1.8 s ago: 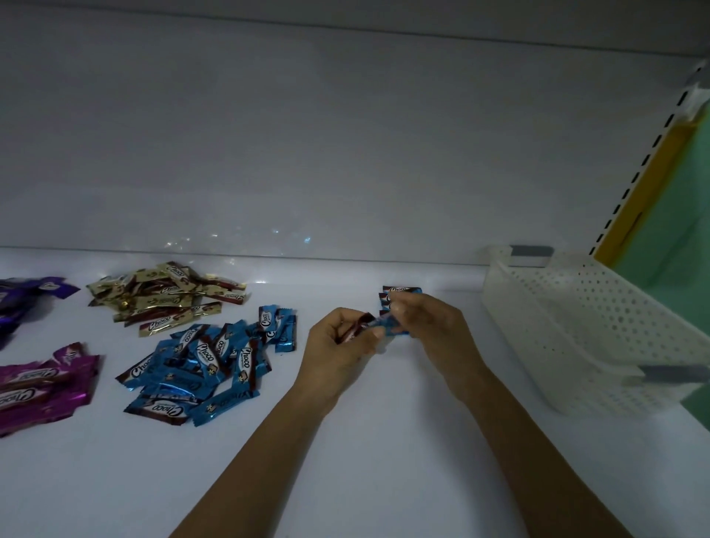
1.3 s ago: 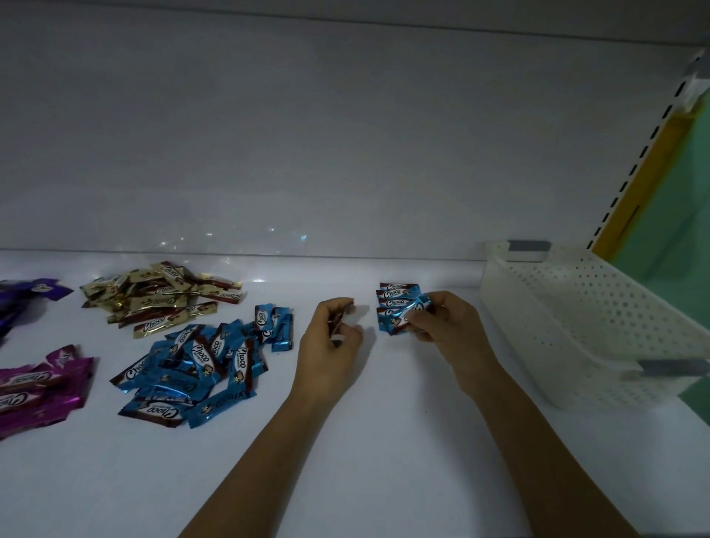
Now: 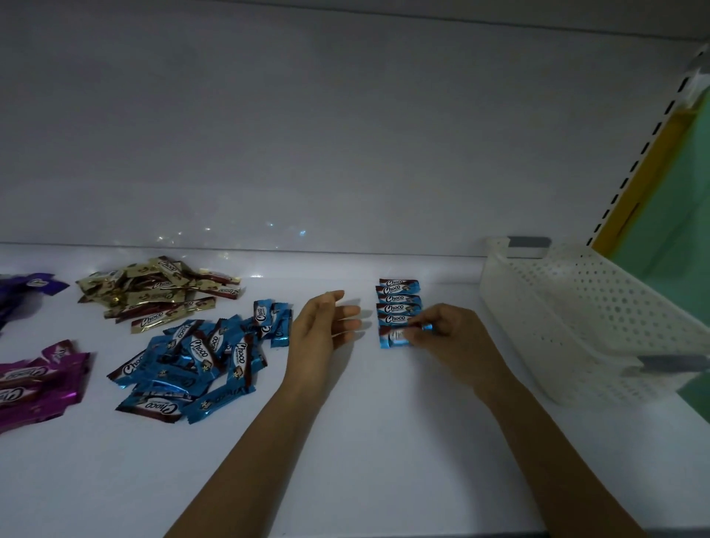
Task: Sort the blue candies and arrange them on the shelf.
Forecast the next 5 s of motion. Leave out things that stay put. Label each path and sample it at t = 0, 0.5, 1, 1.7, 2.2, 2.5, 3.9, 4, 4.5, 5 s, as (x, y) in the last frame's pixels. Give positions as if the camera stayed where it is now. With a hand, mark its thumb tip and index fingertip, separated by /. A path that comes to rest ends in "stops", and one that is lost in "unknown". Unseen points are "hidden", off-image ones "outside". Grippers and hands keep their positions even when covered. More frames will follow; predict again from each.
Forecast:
bunch of blue candies: (217, 351) (217, 351) (217, 351) (247, 329) (207, 281) (234, 287) (315, 343) (317, 344) (324, 349) (329, 359)
blue Choco candy: hidden hidden hidden hidden hidden (284, 312) (404, 372) stops
blue Choco candy: hidden hidden hidden hidden hidden (265, 261) (339, 314) (343, 316) (360, 324) (408, 381)
left hand: (329, 296)/(346, 292) (383, 337)/(392, 322) (289, 374)/(246, 285) (280, 323)/(278, 298) (237, 252)/(235, 257) (268, 259)/(272, 266) (325, 300)/(326, 306) (329, 300)/(331, 308) (343, 307)/(354, 318) (339, 309)/(356, 311)
right hand: (403, 331)/(408, 324) (408, 325)/(419, 322) (262, 298)/(256, 306) (284, 282)/(267, 290) (260, 285)/(258, 284) (289, 314)/(284, 306) (420, 393)/(414, 381) (419, 388)/(413, 372) (373, 320)/(376, 317) (424, 369)/(433, 363)

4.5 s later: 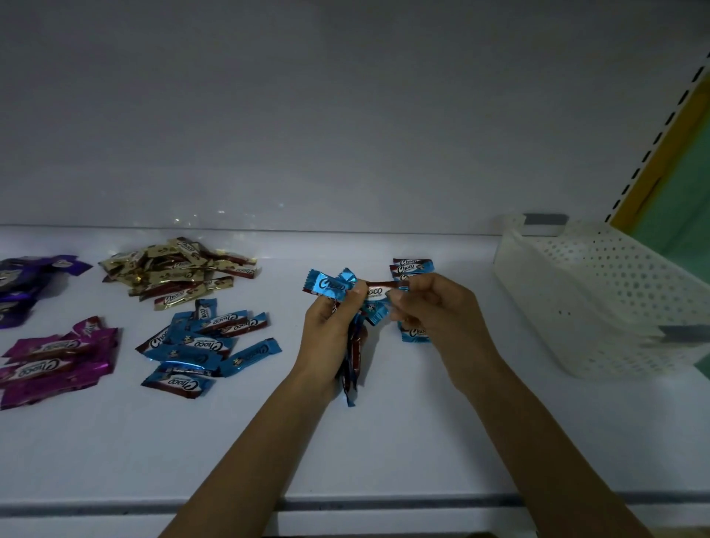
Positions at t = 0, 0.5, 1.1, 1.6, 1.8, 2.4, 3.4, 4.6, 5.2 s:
bunch of blue candies: (349, 314) (354, 325) (357, 334) (347, 327) (347, 334) (338, 335) (333, 326) (385, 366) (379, 377)
blue Choco candy: (383, 292) (427, 350) (429, 356) stops
blue Choco candy: (366, 302) (367, 306) (376, 298) (412, 377) (413, 382) hidden (438, 382) stops
blue Choco candy: hidden hidden hidden hidden hidden (349, 370) (404, 351) (443, 404) (443, 404)
blue Choco candy: hidden hidden hidden hidden hidden hidden (312, 293) (394, 311) (441, 425)
left hand: (362, 280)/(372, 292) (358, 283)/(373, 285) (364, 286)/(387, 277) (344, 279)/(369, 276) (344, 281)/(367, 279) (333, 284)/(352, 281) (331, 282)/(349, 290) (399, 337)/(405, 345) (378, 316)/(392, 323)
right hand: (391, 293)/(394, 290) (440, 343)/(449, 337) (380, 306)/(379, 293) (430, 391)/(417, 369) (417, 379)/(414, 352) (359, 374)/(377, 350) (424, 337)/(433, 330) (390, 322)/(391, 315) (439, 431)/(441, 398)

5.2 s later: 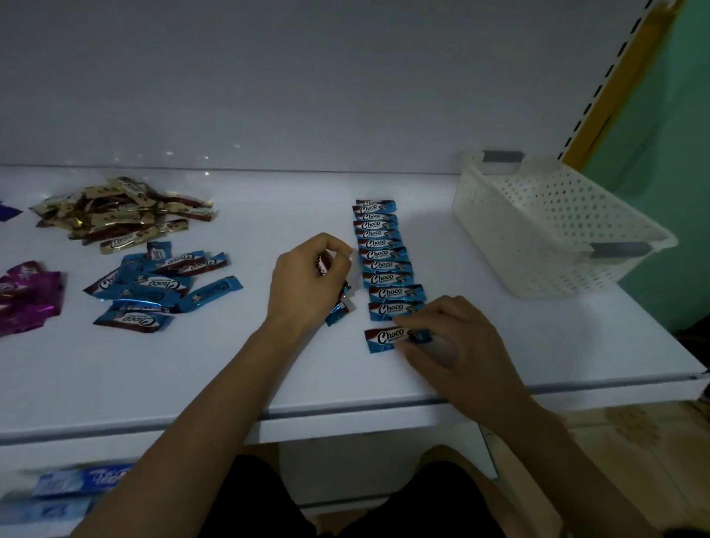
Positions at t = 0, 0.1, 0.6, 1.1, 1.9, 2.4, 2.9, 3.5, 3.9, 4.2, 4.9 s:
bunch of blue candies: (334, 291) (335, 290) (332, 282) (313, 261) (325, 271) (328, 270) (326, 269) (288, 262) (278, 250) (293, 249) (274, 219)
blue Choco candy: (396, 337) (396, 337) (399, 324) stops
blue Choco candy: hidden hidden hidden (333, 252) (401, 288) (388, 352) (403, 343) stops
blue Choco candy: hidden hidden hidden hidden hidden hidden hidden hidden (293, 234) (303, 233) (310, 213)
left hand: (338, 248)/(352, 253) (339, 247)/(353, 253) (328, 240)/(347, 244) (305, 227)/(320, 221) (325, 232)/(334, 233) (327, 234)/(337, 235) (318, 231)/(334, 230) (276, 225)/(311, 215) (263, 216)/(322, 215) (297, 218)/(326, 219) (254, 185)/(282, 199)
right hand: (395, 346)/(398, 319) (398, 345)/(402, 314) (390, 308)/(400, 293) (328, 261)/(324, 270) (378, 297)/(397, 284) (394, 368)/(390, 341) (406, 353)/(413, 328) (278, 275)/(284, 237) (289, 228)/(290, 226) (287, 215)/(296, 222) (327, 216)/(316, 207)

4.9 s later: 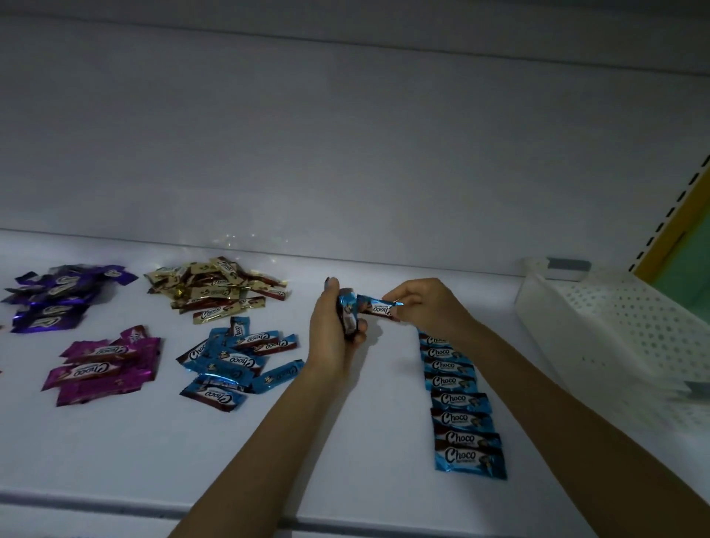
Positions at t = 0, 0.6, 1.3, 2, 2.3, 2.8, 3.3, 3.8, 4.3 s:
bunch of blue candies: (347, 312) (338, 322) (342, 323) (350, 325) (348, 324) (338, 325) (340, 332) (338, 335) (340, 315)
blue Choco candy: (378, 307) (384, 333) (378, 292) (386, 292) (395, 293) stops
blue Choco candy: hidden hidden hidden hidden hidden (353, 323) (369, 308) (391, 317) (387, 301)
left hand: (334, 281)/(356, 295) (319, 291)/(342, 299) (324, 291)/(347, 299) (334, 291)/(353, 299) (332, 290)/(353, 300) (326, 297)/(373, 307) (341, 302)/(376, 309) (334, 303)/(366, 313) (321, 290)/(352, 316)
right hand: (393, 311)/(384, 301) (379, 294)/(370, 288) (392, 293)/(395, 299) (406, 294)/(382, 284) (397, 297)/(383, 285) (350, 317)/(349, 308) (369, 304)/(362, 276) (400, 313)/(393, 303) (397, 313)/(380, 298)

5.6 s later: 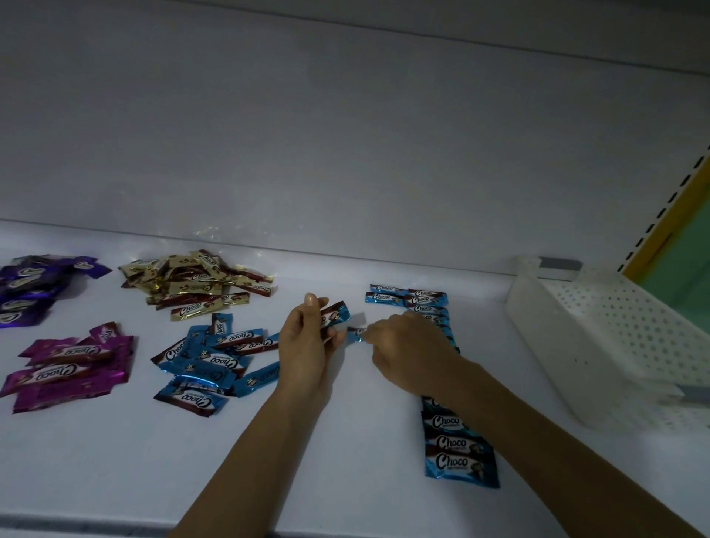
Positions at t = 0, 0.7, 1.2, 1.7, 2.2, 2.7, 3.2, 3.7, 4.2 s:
blue Choco candy: (359, 334) (371, 317) (380, 306) stops
blue Choco candy: (332, 315) (347, 311) (379, 317) stops
bunch of blue candies: (201, 372) (201, 372) (201, 372) (201, 372) (241, 360) (223, 317) (320, 326) (328, 333) (323, 313)
blue Choco candy: hidden hidden hidden hidden hidden hidden (348, 303) (372, 341) (375, 336)
left hand: (310, 296)/(329, 300) (349, 317)/(347, 299) (350, 320)/(351, 294) (336, 324)/(335, 308) (277, 371)/(254, 327) (244, 317)/(235, 297) (348, 325)/(337, 307) (340, 323)/(329, 334) (333, 304)/(317, 314)
right hand: (372, 336)/(365, 336) (357, 299)/(353, 300) (389, 298)/(389, 300) (379, 304)/(367, 302) (272, 337)/(251, 338) (275, 324)/(270, 316) (341, 297)/(342, 301) (383, 347)/(382, 338) (400, 332)/(392, 326)

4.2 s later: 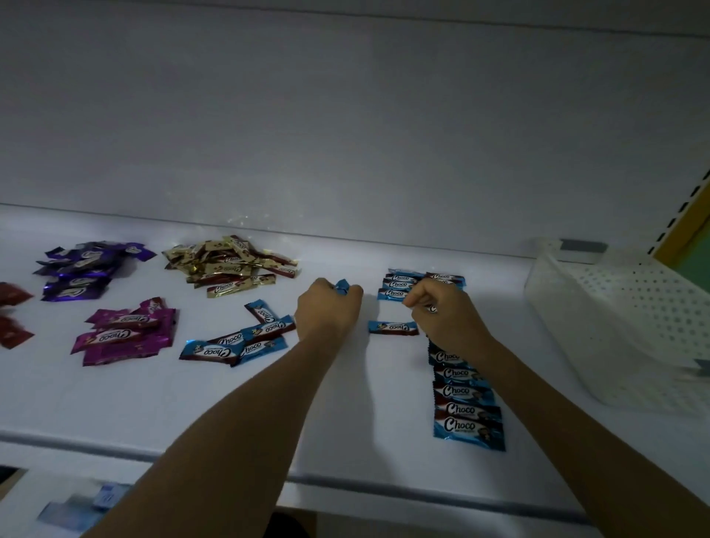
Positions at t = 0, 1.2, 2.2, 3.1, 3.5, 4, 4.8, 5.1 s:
bunch of blue candies: (341, 287) (351, 302) (342, 293) (339, 298) (341, 298) (327, 298) hidden hidden
blue Choco candy: hidden hidden hidden hidden hidden (354, 301) (384, 317) hidden
left hand: (351, 283)/(336, 293) (370, 298)/(353, 305) (360, 283)/(352, 302) (346, 287)/(350, 308) (349, 286)/(353, 306) (347, 278)/(356, 297) (340, 276)/(338, 286) (325, 281)/(332, 276)
right hand: (414, 309)/(406, 302) (385, 309)/(383, 297) (405, 277)/(401, 283) (387, 308)/(372, 289) (398, 323)/(384, 303) (355, 292)/(356, 313) (388, 304)/(377, 298) (319, 319)/(338, 314)

